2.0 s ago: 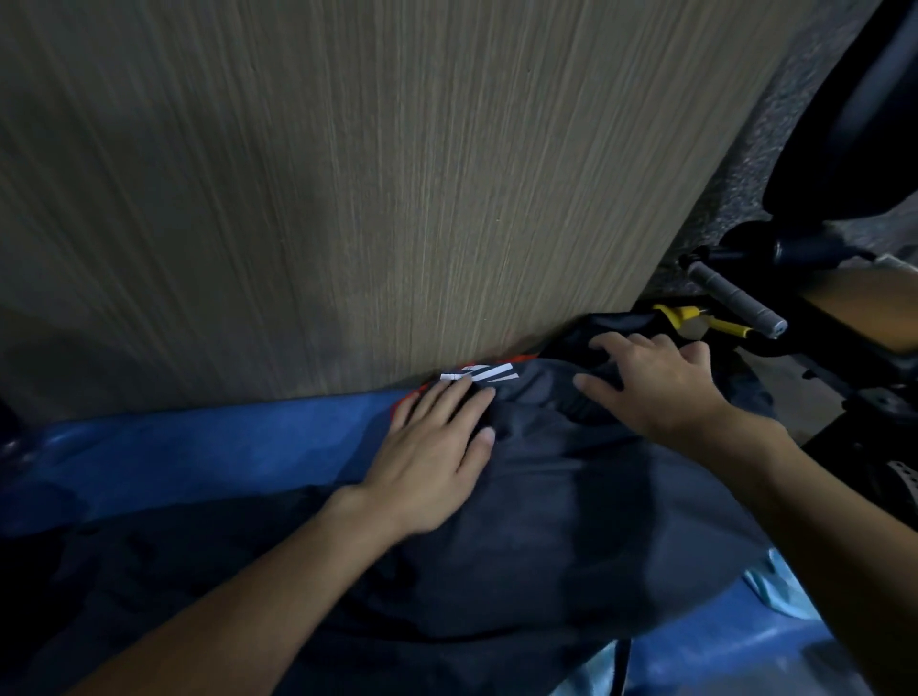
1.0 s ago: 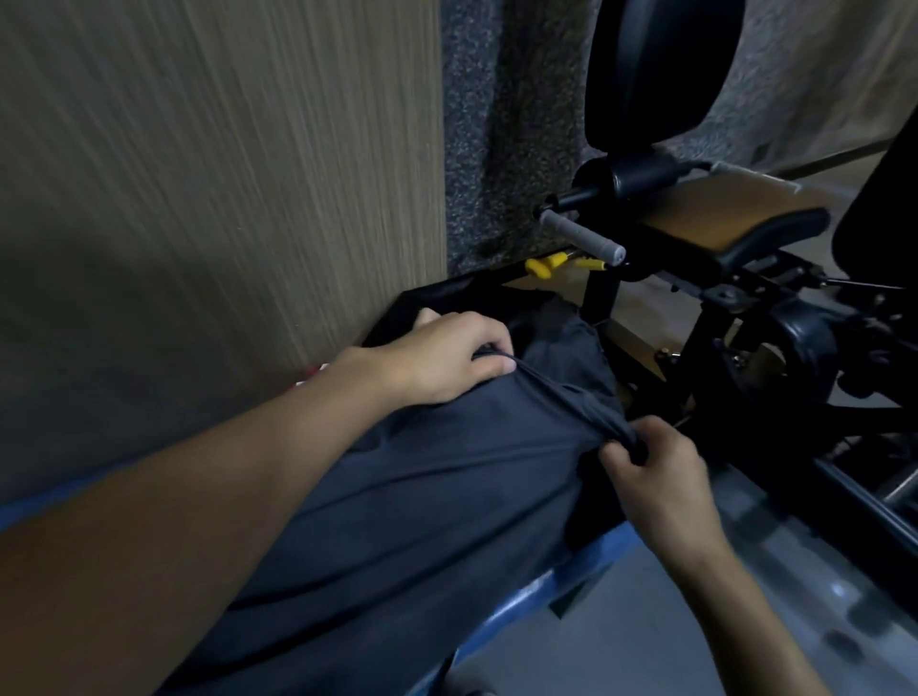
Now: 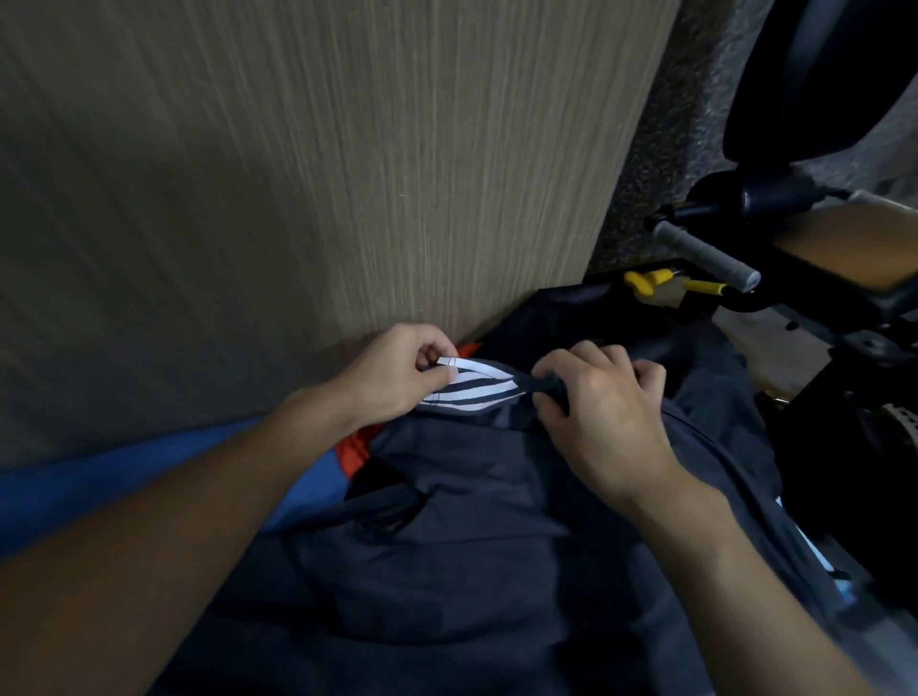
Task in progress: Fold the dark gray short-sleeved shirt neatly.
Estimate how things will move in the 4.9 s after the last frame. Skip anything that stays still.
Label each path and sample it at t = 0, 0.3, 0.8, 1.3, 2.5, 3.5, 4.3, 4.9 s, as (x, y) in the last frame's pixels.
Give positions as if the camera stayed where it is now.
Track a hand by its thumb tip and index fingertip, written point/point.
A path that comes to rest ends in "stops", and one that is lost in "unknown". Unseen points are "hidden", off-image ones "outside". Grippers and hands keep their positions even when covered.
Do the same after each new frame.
dark gray short-sleeved shirt: (459, 574) (458, 566) (456, 564) (456, 554) (460, 554) (446, 565) (455, 569) (483, 618)
left hand: (452, 370)/(456, 369) (455, 328)/(445, 317) (463, 347)/(478, 310) (473, 387)/(480, 340) (445, 352)/(474, 314) (416, 389)/(414, 382) (388, 377)/(388, 358) (450, 570)/(447, 490)
right hand: (535, 390)/(533, 367) (537, 378)/(531, 358) (518, 366)/(506, 340) (523, 327)/(520, 342) (540, 325)/(528, 343) (525, 333)/(540, 337) (550, 322)/(559, 318) (709, 490)/(724, 486)

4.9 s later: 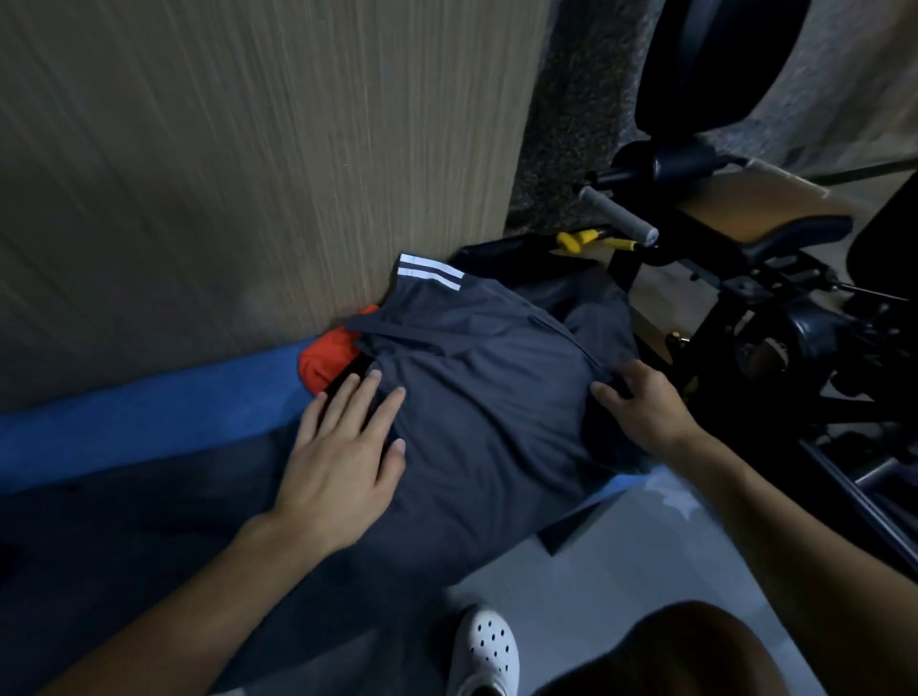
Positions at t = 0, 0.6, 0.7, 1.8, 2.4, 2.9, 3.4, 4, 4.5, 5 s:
dark gray short-sleeved shirt: (423, 481) (365, 499) (360, 503) (308, 526) (394, 468) (388, 474) (393, 476) (401, 469) (403, 472) (406, 465)
left hand: (395, 441)/(394, 394) (287, 523)/(289, 465) (241, 522)/(248, 468) (248, 438)/(246, 407) (361, 329)/(362, 336) (368, 330)/(338, 308) (367, 382)/(362, 384) (351, 332)/(350, 342) (370, 330)/(362, 335) (365, 292)/(359, 297)
right hand: (587, 386)/(599, 384) (625, 398)/(637, 379) (557, 394)/(562, 371) (393, 349)/(397, 334) (458, 260)/(462, 271) (449, 312)/(470, 292) (493, 270)/(498, 276) (471, 256)/(470, 261) (447, 275)/(458, 279) (450, 269)/(445, 267)

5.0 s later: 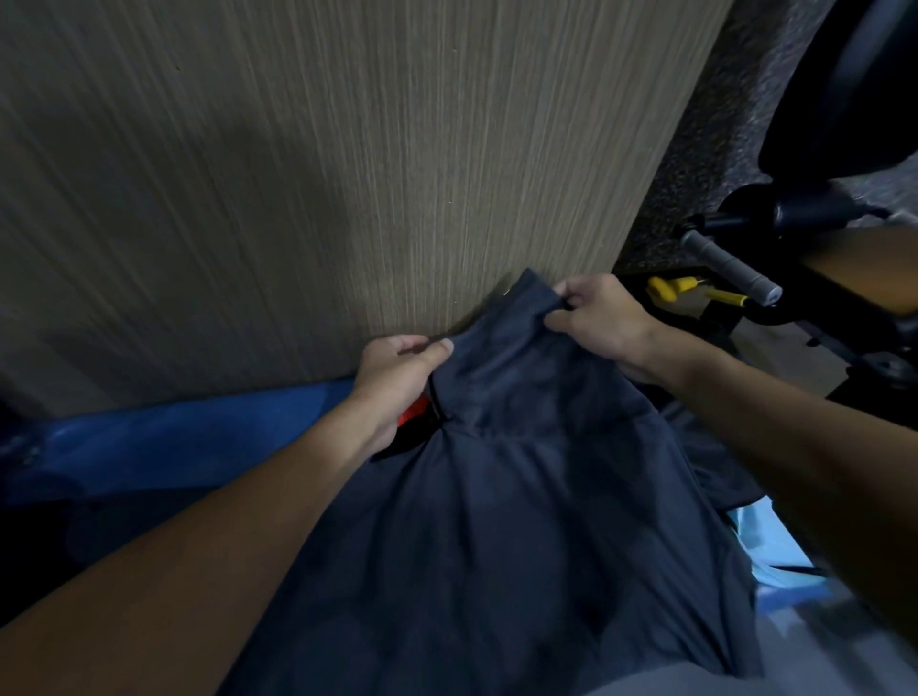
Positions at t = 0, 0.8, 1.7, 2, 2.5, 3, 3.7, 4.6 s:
dark gray short-sleeved shirt: (473, 545) (468, 546) (464, 550) (465, 547) (463, 538) (454, 556) (456, 621) (520, 613)
left hand: (450, 339)/(440, 341) (443, 362)/(445, 381) (431, 370)/(441, 382) (436, 376)/(438, 376) (435, 352)/(436, 347) (453, 368)/(466, 365) (521, 562)/(535, 500) (699, 510)/(714, 485)
right hand: (547, 321)/(542, 320) (511, 347)/(516, 332) (538, 382)/(534, 377) (545, 325)/(536, 335) (548, 309)/(550, 292) (582, 326)/(557, 303) (627, 514)/(608, 504) (724, 624)/(768, 642)

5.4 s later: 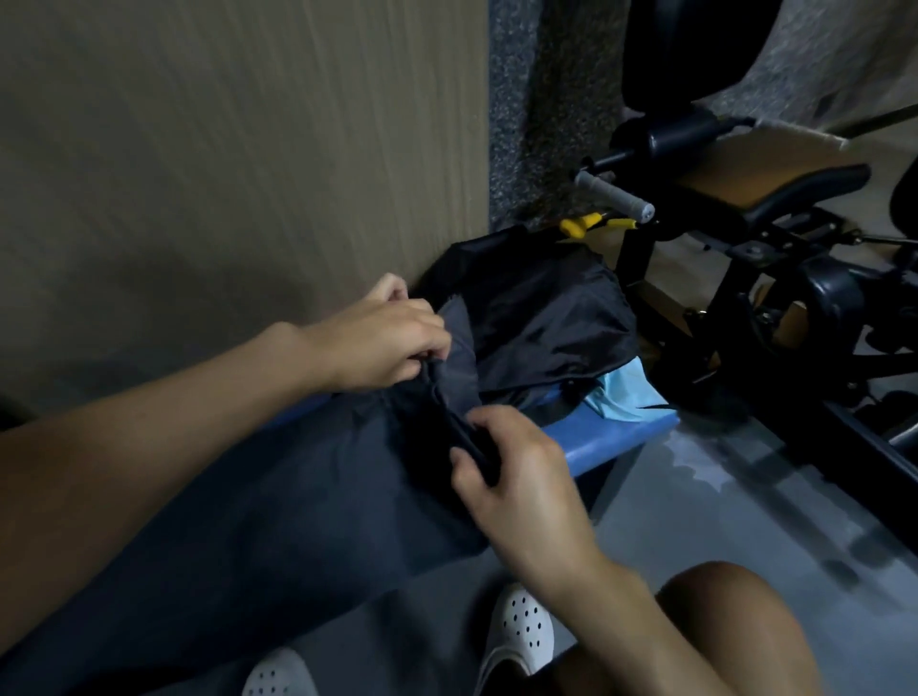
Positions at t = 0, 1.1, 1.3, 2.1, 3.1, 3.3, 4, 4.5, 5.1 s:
dark gray short-sleeved shirt: (316, 517) (269, 539) (272, 528) (259, 515) (209, 558) (217, 555) (195, 537) (293, 482) (311, 475)
left hand: (410, 366)/(429, 365) (347, 490)/(359, 434) (338, 484)/(351, 430) (226, 487)/(242, 439) (21, 692)/outside (21, 693)/outside (11, 681)/outside (272, 573)/(270, 536) (237, 560)/(228, 506)
right hand: (453, 450)/(456, 425) (402, 425)/(440, 403) (389, 417)/(406, 413) (362, 431)/(376, 397) (35, 522)/(64, 490) (77, 506)/(72, 496) (86, 420)/(42, 425) (292, 373)/(250, 386) (241, 442)/(232, 412)

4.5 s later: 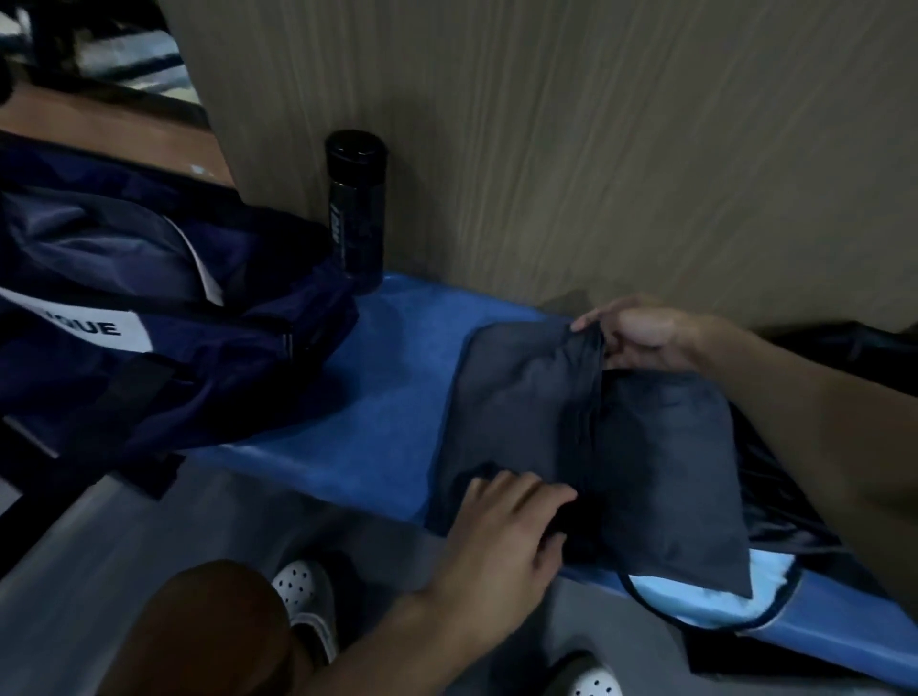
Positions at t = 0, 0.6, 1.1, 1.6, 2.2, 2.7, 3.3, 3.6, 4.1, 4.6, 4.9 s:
dark gray short-sleeved shirt: (588, 452) (598, 455) (591, 458) (590, 449) (612, 443) (584, 461) (559, 433) (523, 418) (499, 421) (511, 422) (499, 393)
left hand: (563, 531)/(575, 495) (518, 486)/(516, 428) (476, 500)/(422, 442) (484, 475)/(443, 399) (601, 425)/(597, 387) (678, 402)/(723, 400) (590, 324)/(594, 316) (479, 323)/(510, 320) (473, 346)/(499, 324) (499, 379)/(520, 358) (454, 372)/(447, 338)
right hand: (616, 347)/(574, 334) (542, 377)/(539, 343) (478, 380)/(476, 340) (495, 372)/(493, 334) (684, 463)/(714, 434) (702, 505)/(729, 502) (679, 455)/(690, 463) (568, 476)/(561, 463) (481, 489)/(488, 468) (490, 498)/(490, 467) (499, 459)/(508, 439)

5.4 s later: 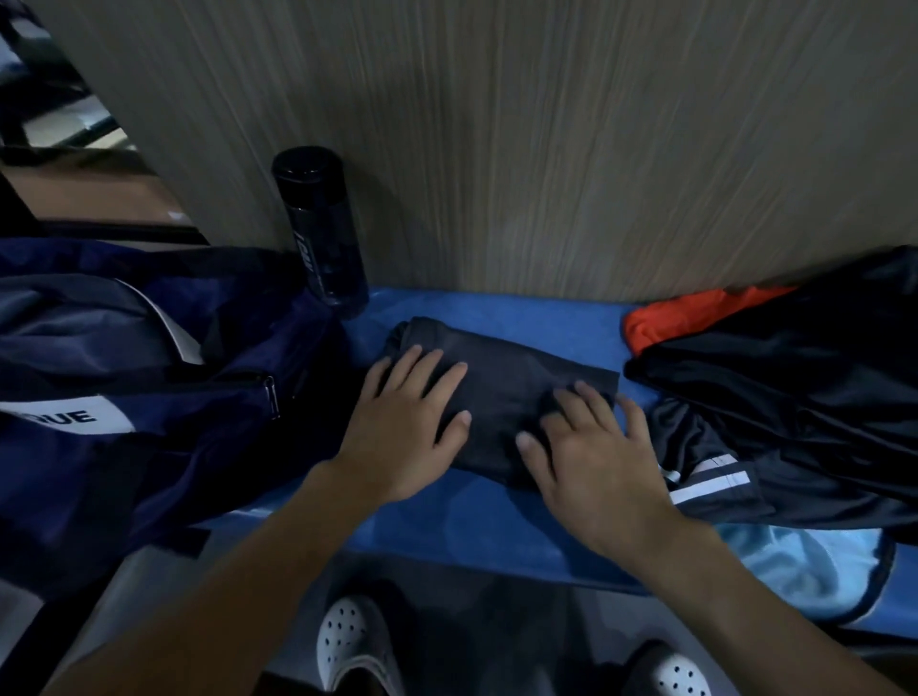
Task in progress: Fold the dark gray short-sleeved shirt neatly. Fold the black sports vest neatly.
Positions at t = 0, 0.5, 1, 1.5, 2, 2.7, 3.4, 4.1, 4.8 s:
dark gray short-sleeved shirt: (495, 402) (498, 395) (485, 379) (474, 340) (472, 309) (506, 323) stops
black satin sports vest: (818, 366) (818, 366) (818, 366) (818, 366) (818, 366) (818, 366) (863, 383) (780, 332) (815, 382)
left hand: (463, 412)/(458, 363) (478, 380)/(474, 333) (462, 418)/(462, 362) (466, 398)/(467, 348) (469, 359)/(463, 312) (537, 367)/(525, 341) (738, 393)/(736, 386) (804, 151)/(806, 168) outside
right hand: (528, 430)/(548, 418) (524, 414)/(537, 365) (516, 443)/(520, 407) (509, 404)/(505, 362) (503, 376)/(511, 349) (593, 373)/(596, 351) outside/(908, 432) outside unknown

